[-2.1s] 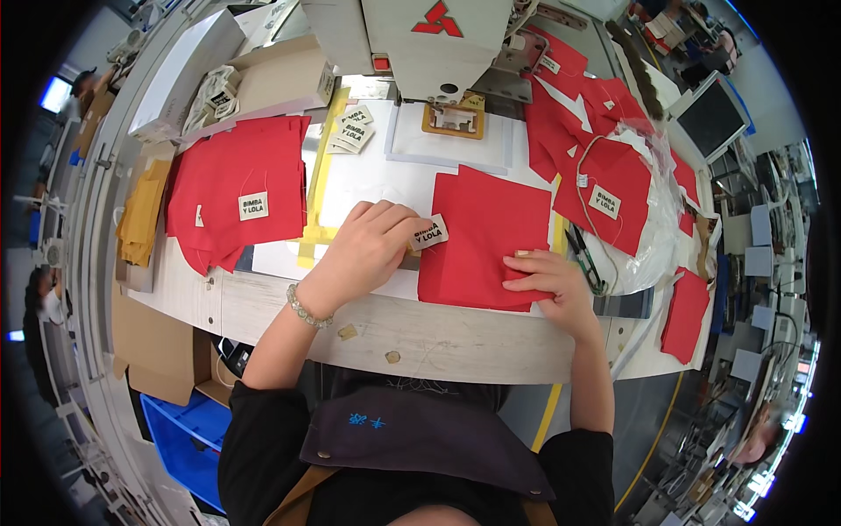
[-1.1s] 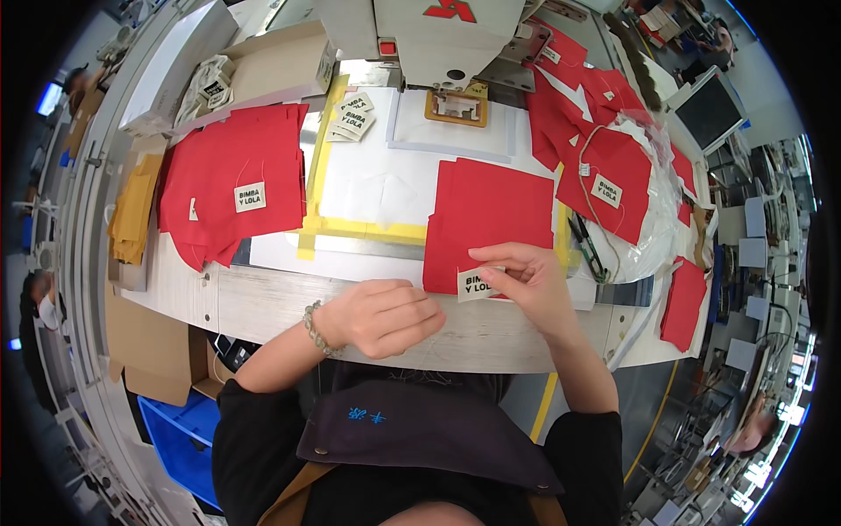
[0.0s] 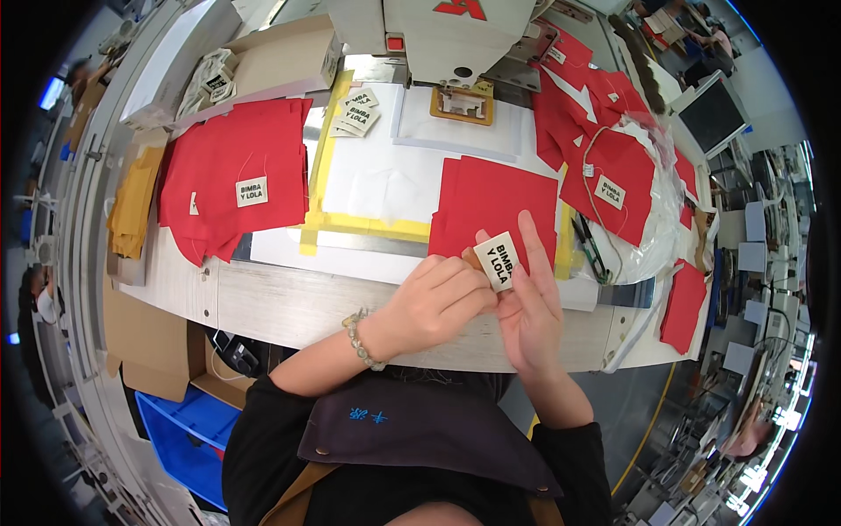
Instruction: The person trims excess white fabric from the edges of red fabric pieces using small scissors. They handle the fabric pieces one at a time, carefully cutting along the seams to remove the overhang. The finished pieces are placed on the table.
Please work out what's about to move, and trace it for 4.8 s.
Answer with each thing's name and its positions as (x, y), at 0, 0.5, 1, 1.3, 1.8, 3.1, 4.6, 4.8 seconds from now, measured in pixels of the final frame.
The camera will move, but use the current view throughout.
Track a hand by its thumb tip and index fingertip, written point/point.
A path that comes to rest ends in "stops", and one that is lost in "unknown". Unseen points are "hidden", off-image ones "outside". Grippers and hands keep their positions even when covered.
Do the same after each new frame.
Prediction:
loose cream BIMBA Y LOLA label: (498, 260) (491, 288) (492, 289) (500, 275) (496, 270) (509, 268) (483, 264) (483, 264)
left hand: (482, 313)/(489, 301) (458, 272)/(474, 261) (454, 274)/(468, 269) (430, 330)/(403, 306) (470, 336)/(458, 327) (495, 298)/(492, 289) (419, 342)/(415, 341) (423, 323)/(445, 326)
right hand: (518, 267)/(518, 217) (511, 291)/(537, 229) (512, 290)/(538, 229) (524, 276)/(537, 225) (524, 266)/(535, 217) (524, 284)/(544, 238) (519, 253)/(526, 215) (602, 220)/(615, 195)

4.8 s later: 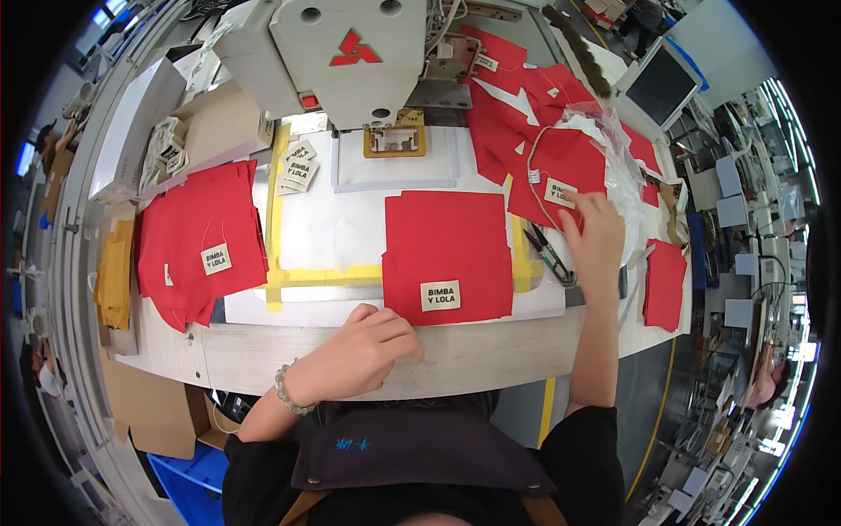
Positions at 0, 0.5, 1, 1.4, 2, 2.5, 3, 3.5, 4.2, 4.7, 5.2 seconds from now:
red fabric piece with sewn label and white backing: (559, 180) (557, 178) (588, 195) (498, 343) (430, 353) (422, 335) (424, 332) (402, 328) (392, 327) (397, 329) (398, 332)
small black thread scissors: (548, 254) (548, 254) (548, 254) (548, 254) (533, 237) (551, 270) (498, 317) (468, 328) (451, 318) (447, 310) (446, 311)
left hand: (390, 359)/(411, 358) (397, 352)/(423, 358) (402, 355)/(421, 354) (454, 356)/(435, 286) (435, 339)/(436, 331) (425, 313)/(429, 312) (437, 340)/(434, 328) (421, 315)/(423, 299) (416, 312)/(418, 296) (421, 314)/(422, 303) (422, 317)/(425, 304)
right hand: (555, 223)/(565, 195) (579, 233)/(584, 211) (627, 228)/(627, 205) (561, 337)/(562, 322) (514, 268)/(528, 245) (550, 269)/(550, 257) (456, 329)/(463, 321) (460, 331)/(464, 301) (446, 323)/(452, 299) (452, 318)/(451, 303) (456, 313)/(449, 305)

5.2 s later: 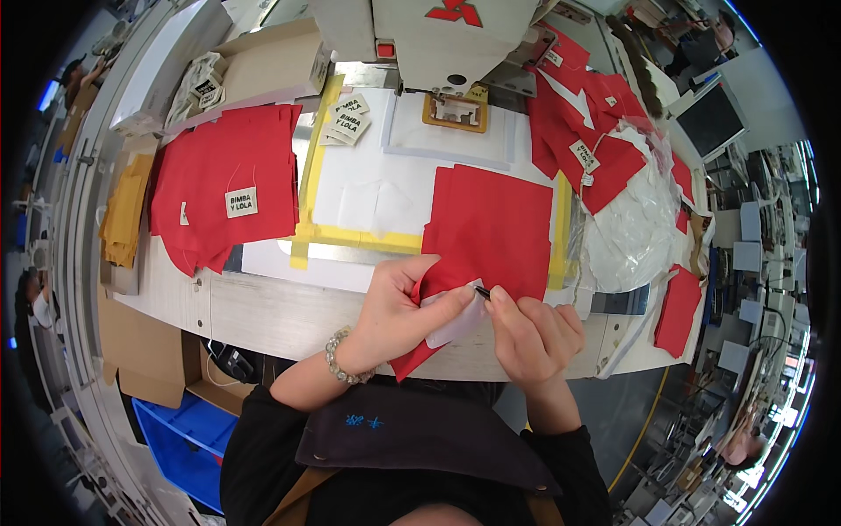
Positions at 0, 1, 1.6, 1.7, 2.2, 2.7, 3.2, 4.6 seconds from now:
red fabric piece with sewn label and white backing: (443, 309) (445, 313) (448, 311) (448, 310) (452, 309) (459, 295) (454, 279) (460, 287)
small black thread scissors: (486, 295) (489, 301) (501, 303) (499, 302) (528, 309) (552, 287) (503, 308) (507, 302)
right hand: (498, 299)/(496, 290) (505, 308)/(500, 294) (501, 309)/(511, 291) (500, 312)/(510, 292) (499, 302)/(521, 273) (503, 290)/(515, 292) stops

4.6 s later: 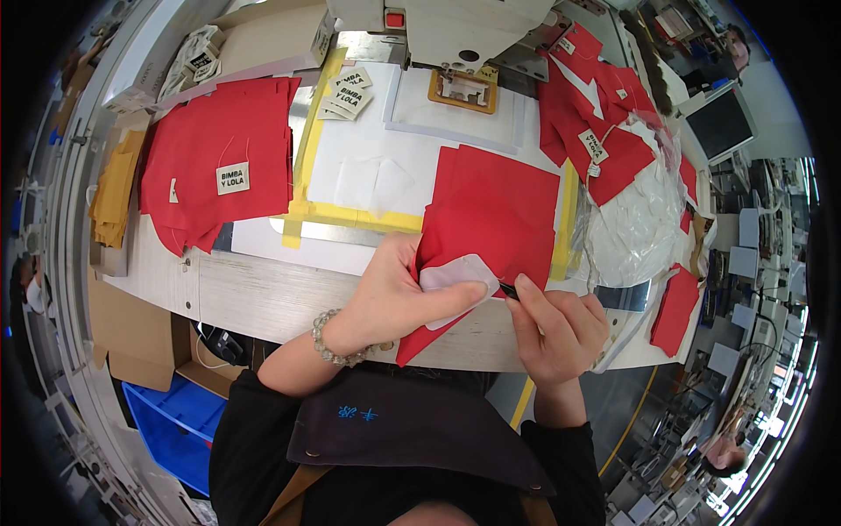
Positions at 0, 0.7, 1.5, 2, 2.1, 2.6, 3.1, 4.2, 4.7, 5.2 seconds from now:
red fabric piece with sewn label and white backing: (463, 274) (461, 285) (451, 294) (455, 300) (456, 300) (466, 294) (484, 266) (477, 272) stops
small black thread scissors: (511, 292) (497, 294) (526, 310) (527, 314) (527, 315) (550, 287) (580, 268) (514, 300) stops
left hand: (479, 291)/(482, 268) (478, 301)/(481, 280) (470, 297)/(469, 291) (481, 304)/(478, 303) (486, 304)/(482, 304) (489, 294)/(482, 294) (467, 285)/(460, 271) (468, 305)/(471, 277) (472, 300)/(474, 279) (477, 303)/(480, 272)
right hand: (506, 301)/(518, 281) (500, 303)/(513, 280) (539, 308)/(514, 287) (535, 316)/(515, 296) (533, 317)/(516, 299) (507, 308)/(505, 282) (543, 273)/(549, 245) (519, 312)/(524, 284) stops

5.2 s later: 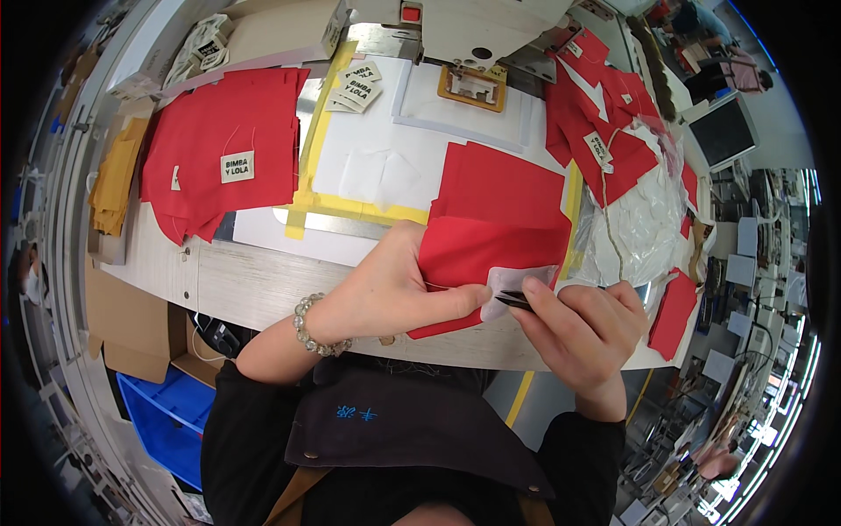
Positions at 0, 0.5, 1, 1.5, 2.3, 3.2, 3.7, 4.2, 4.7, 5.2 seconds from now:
red fabric piece with sewn label and white backing: (489, 270) (488, 270) (480, 256) (470, 256) (466, 247) stops
small black thread scissors: (518, 301) (517, 302) (525, 288) (510, 274) (518, 275) (500, 275) (513, 277) (502, 273) (533, 295) (553, 260)
left hand: (484, 297)/(486, 266) (484, 296)/(485, 267) (485, 281)/(487, 254) (480, 274)/(482, 259) (474, 275)/(475, 262) (475, 279)/(478, 264) (476, 275)/(476, 259) (474, 276)/(476, 260) (473, 268)/(478, 246) (465, 254)/(474, 211)
right hand: (523, 308)/(530, 280) (527, 304)/(525, 283) (526, 297)/(538, 270) (503, 284)/(528, 256) (506, 286)/(532, 259) (504, 288)/(524, 262) (511, 286)/(533, 262) (507, 287)/(527, 260) (506, 282)/(536, 248) (506, 268)/(515, 271)

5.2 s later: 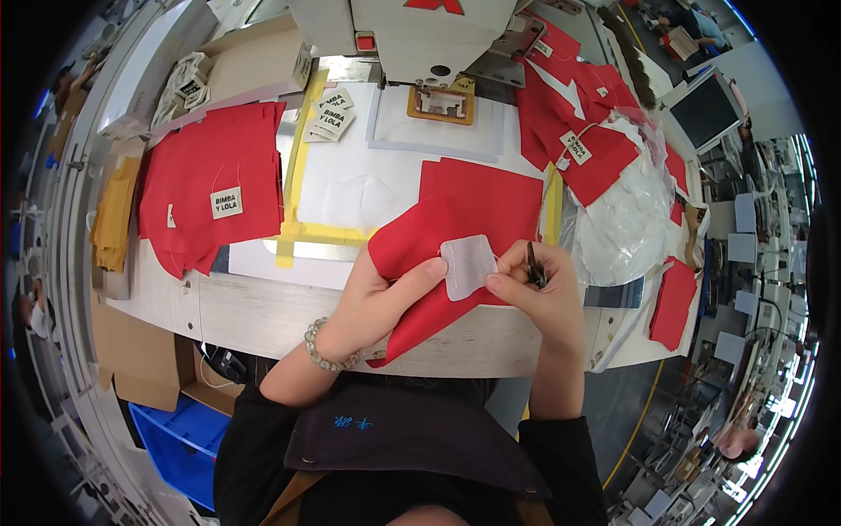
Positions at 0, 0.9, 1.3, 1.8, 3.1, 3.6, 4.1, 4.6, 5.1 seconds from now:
red fabric piece with sewn label and white backing: (440, 267) (430, 237) (425, 240) (421, 243) (422, 250) (425, 256) (437, 261) (445, 263) (442, 270)
small black thread scissors: (534, 267) (486, 285) (479, 281) (470, 273) (484, 282) (481, 281) (499, 284) (489, 299) (484, 307)
left hand: (441, 271)/(447, 228) (452, 276)/(446, 228) (451, 277)/(447, 240) (448, 282)/(445, 262) (452, 290)/(453, 260) (455, 295)/(453, 276) (453, 306)/(456, 249) (449, 315)/(460, 251) (446, 319)/(458, 252)
right hand: (487, 279)/(496, 281) (482, 288)/(492, 250) (485, 292)/(496, 257) (486, 289)/(490, 259) (490, 292)/(496, 262) (488, 294)/(494, 262) (491, 295)/(498, 263) (495, 308)/(492, 274) (496, 320)/(492, 287)

